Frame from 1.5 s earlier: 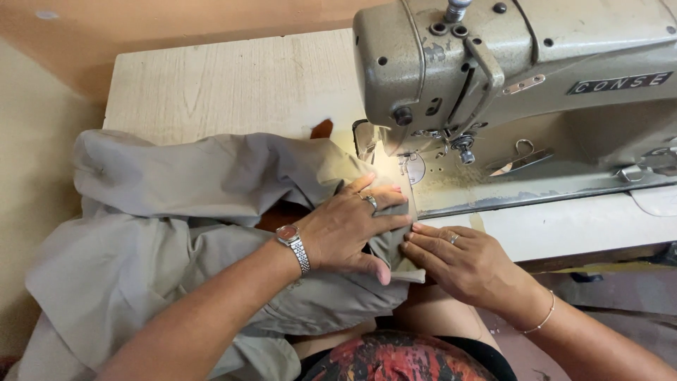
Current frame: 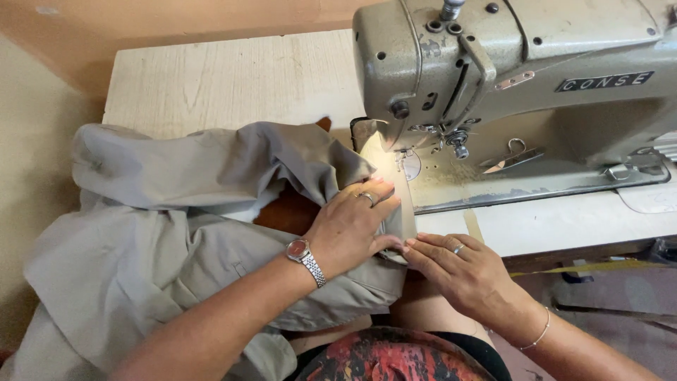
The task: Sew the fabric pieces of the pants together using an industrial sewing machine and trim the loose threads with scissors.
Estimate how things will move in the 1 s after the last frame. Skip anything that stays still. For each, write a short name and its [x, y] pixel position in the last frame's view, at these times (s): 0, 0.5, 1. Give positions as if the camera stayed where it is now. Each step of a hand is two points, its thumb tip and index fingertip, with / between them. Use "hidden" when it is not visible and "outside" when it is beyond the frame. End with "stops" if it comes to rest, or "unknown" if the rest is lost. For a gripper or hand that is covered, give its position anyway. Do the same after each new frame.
left hand: [397, 244]/[393, 204] [399, 216]/[398, 178] [397, 183]/[384, 160]
right hand: [430, 263]/[404, 248] [416, 233]/[400, 222] [405, 202]/[402, 201]

